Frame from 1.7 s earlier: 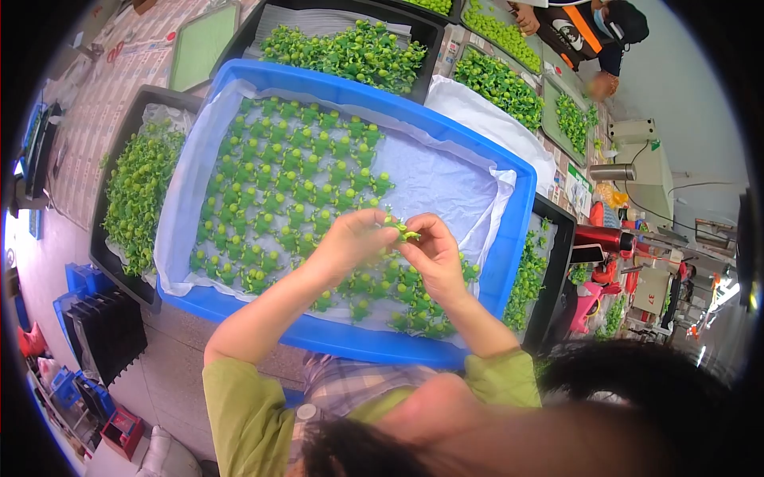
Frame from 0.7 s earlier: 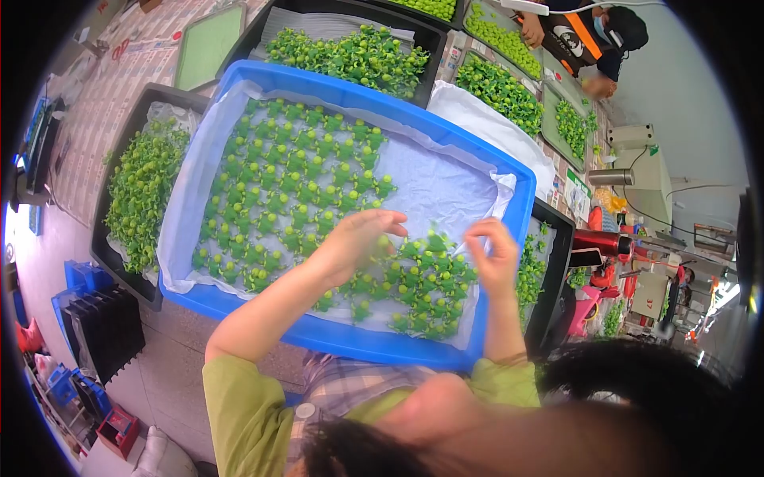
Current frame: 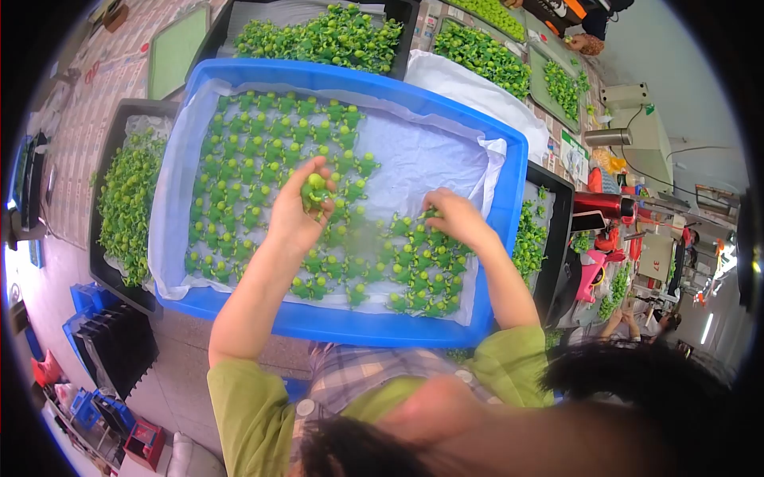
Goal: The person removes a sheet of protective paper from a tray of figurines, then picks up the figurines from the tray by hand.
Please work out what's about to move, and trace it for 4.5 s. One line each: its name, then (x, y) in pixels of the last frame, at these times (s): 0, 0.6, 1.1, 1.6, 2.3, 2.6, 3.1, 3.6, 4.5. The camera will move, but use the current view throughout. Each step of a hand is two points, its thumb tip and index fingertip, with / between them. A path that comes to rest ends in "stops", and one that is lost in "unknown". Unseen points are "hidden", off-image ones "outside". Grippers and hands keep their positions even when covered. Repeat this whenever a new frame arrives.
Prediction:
handful of green turtle figurines: (315, 193) (294, 181) (345, 208) (359, 221) (361, 223) (356, 223) (356, 218) (345, 210) (344, 203)
green turtle figurine: (366, 165) (366, 165) (376, 165) (371, 189) hidden hidden hidden hidden hidden
green turtle figurine: (346, 161) (346, 161) (346, 161) (346, 161) (346, 161) (340, 163) (356, 193) hidden hidden
green turtle figurine: (347, 137) (347, 137) (347, 137) (347, 137) (347, 137) (347, 137) (347, 137) (345, 138) (361, 171)
left hand: (310, 163)/(319, 159) (283, 148)/(294, 151) (344, 178)/(348, 183) (362, 189)/(369, 195) (367, 194)/(369, 200) (356, 191)/(363, 201) (340, 179)/(364, 191) (340, 180)/(349, 189) (329, 168)/(349, 175)
right hand: (432, 221)/(432, 208) (415, 183)/(407, 166) (388, 176)/(378, 158) (384, 195)/(369, 179) (425, 177)/(414, 161) (354, 166)/(339, 152) (376, 200)/(355, 182) (354, 148)/(346, 127) (373, 173)/(372, 169)

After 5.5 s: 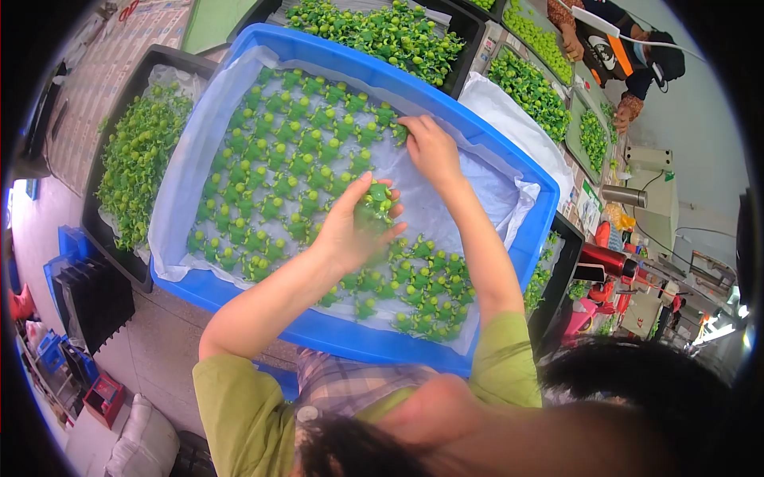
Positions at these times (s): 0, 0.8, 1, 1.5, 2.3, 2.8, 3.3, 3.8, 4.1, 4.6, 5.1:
handful of green turtle figurines: (376, 205) (280, 135) (137, 118) hidden hidden hidden hidden hidden hidden hidden hidden
green turtle figurine: (384, 114) (384, 114) (386, 115) (394, 123) (404, 203) (421, 242) (423, 237) hidden hidden hidden hidden
handful of green turtle figurines: hidden hidden hidden hidden hidden hidden hidden hidden hidden (299, 171) (282, 169)
left hand: (369, 173)/(385, 183) (246, 113)/(276, 101) (106, 113)/(123, 101) (341, 146)/(339, 119) (387, 210)/(402, 186) (397, 253)/(421, 221) (402, 249)/(413, 217) (398, 225)/(411, 222) (338, 164)/(350, 159) (290, 134)/(315, 136) (280, 132)/(296, 134)
right hand: (411, 135)/(402, 119) (424, 142)/(414, 130) (399, 124)/(390, 105) (406, 127)/(406, 116) (416, 213)/(420, 201) (434, 251)/(443, 242) (440, 244)/(443, 230) (530, 217)/(544, 207) (373, 110)/(367, 94) (339, 143)/(325, 127) (341, 108)/(337, 86)

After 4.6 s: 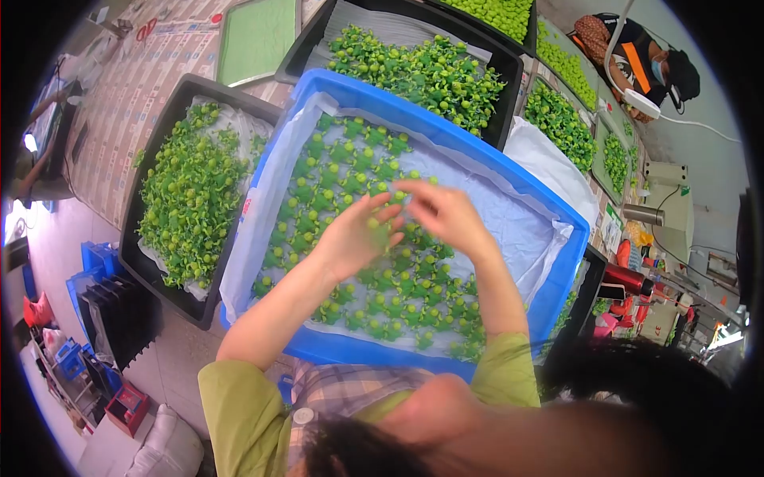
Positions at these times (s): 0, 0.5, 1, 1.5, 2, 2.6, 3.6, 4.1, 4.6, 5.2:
handful of green turtle figurines: (378, 231) (361, 229) (373, 229) (367, 225) (362, 234) (364, 226) (360, 231) (372, 241) (373, 251) (372, 254)
green turtle figurine: (375, 136) (375, 136) (373, 137) (364, 209) hidden hidden hidden hidden hidden hidden
green turtle figurine: (353, 126) (353, 126) (353, 126) (353, 126) (356, 127) (366, 179) hidden hidden hidden hidden
green turtle figurine: hidden (324, 123) (324, 123) (324, 123) (324, 123) (324, 123) (335, 127) (380, 203) (387, 217) (391, 220)
left hand: (369, 198)/(390, 197) (359, 194)/(370, 193) (371, 204)/(381, 200) (352, 183)/(380, 197) (358, 192)/(365, 209) (345, 182)/(374, 198) (361, 192)/(366, 204) (359, 198)/(386, 202) (367, 208)/(395, 206) (362, 205)/(396, 204)
right hand: (415, 207)/(402, 191) (411, 168)/(406, 146) (389, 144)/(382, 128) (389, 213)/(367, 189) (365, 135)/(360, 118) (380, 188)/(364, 170) (350, 123)/(343, 118) (398, 205)/(396, 195) (403, 217)/(399, 203) (411, 220)/(409, 208)

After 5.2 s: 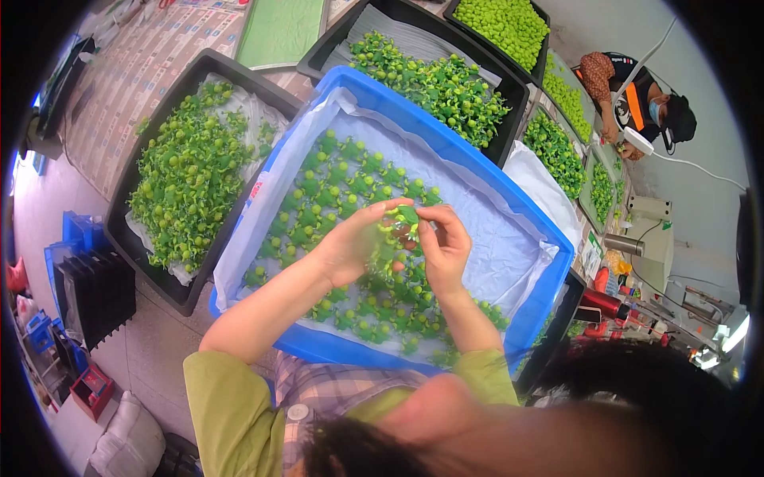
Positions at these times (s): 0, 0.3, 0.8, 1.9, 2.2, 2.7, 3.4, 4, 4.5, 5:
handful of green turtle figurines: (382, 250) (385, 250) (396, 273) (406, 312) (400, 323) (404, 334) (403, 315) (402, 313) (396, 306) (396, 311)
green turtle figurine: (405, 219) (421, 220) (437, 245) (459, 303) (456, 308) (456, 308) (457, 304) (455, 301) (457, 299) (455, 306)
left hand: (381, 202)/(409, 205) (383, 208)/(409, 210) (402, 245)/(421, 236) (413, 291)/(434, 290) (417, 305)/(432, 308) (425, 321)/(435, 316) (419, 287)/(429, 293) (416, 290)/(430, 294) (409, 277)/(430, 291) (410, 278)/(437, 298)
right hand: (420, 223)/(421, 211) (430, 234)/(432, 229) (434, 260)/(442, 227) (444, 312)/(453, 287) (468, 310)/(446, 270) (468, 295)/(445, 284) (466, 299)/(455, 283) (451, 308)/(452, 280) (457, 304)/(455, 278) (466, 307)/(448, 280)

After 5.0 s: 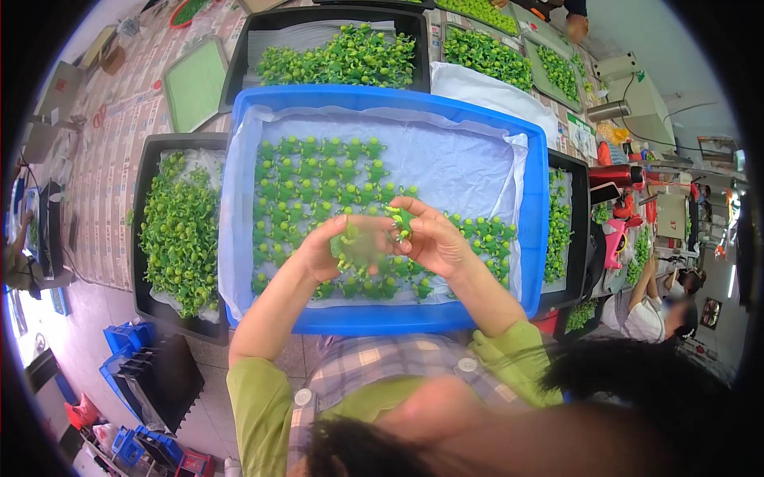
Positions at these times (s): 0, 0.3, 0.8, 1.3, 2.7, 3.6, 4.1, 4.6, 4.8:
handful of green turtle figurines: (350, 248) (349, 247) (356, 234) (356, 232) (348, 243) (361, 251) (360, 256) stops
green turtle figurine: (401, 221) (400, 219) (407, 216) (392, 223) (404, 220) (410, 222) (414, 223) stops
left hand: (339, 212)/(391, 224) (337, 210)/(390, 220) (350, 197)/(369, 215) (350, 193)/(365, 211) (336, 200)/(380, 212) (360, 215)/(389, 222) (366, 225)/(396, 225) (370, 231)/(397, 226) (370, 232)/(399, 227)
right hand: (414, 218)/(393, 203) (414, 220)/(396, 204) (418, 220)/(408, 199) (402, 227)/(394, 209) (396, 232)/(405, 213) (401, 235)/(413, 219) (402, 235)/(412, 217) (407, 234)/(415, 222) (408, 234)/(414, 222)

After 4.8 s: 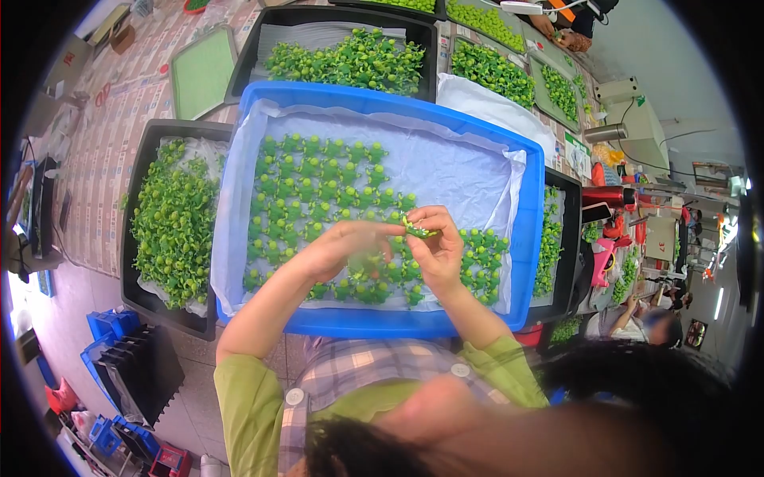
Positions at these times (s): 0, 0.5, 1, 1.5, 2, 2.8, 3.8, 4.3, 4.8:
handful of green turtle figurines: (363, 261) (360, 253) (366, 268) (368, 276) (357, 231) (302, 218) (317, 223) stops
green turtle figurine: hidden hidden hidden hidden (260, 150) (259, 142) (505, 163) hidden hidden
left hand: (372, 235)/(400, 232) (361, 220)/(393, 220) (372, 238)/(397, 236) (378, 249)/(402, 247) (349, 192)/(363, 208) (287, 181)/(298, 186) (305, 186)/(314, 199) (303, 186)/(312, 196) (298, 182)/(308, 187)
right hand: (409, 240)/(416, 228) (415, 234)/(413, 217) (432, 219)/(412, 221) (424, 214)/(408, 229) (564, 213)/(577, 209) (282, 141)/(267, 133) (512, 178)/(509, 161) (360, 152)/(350, 144) (304, 143)/(288, 134)

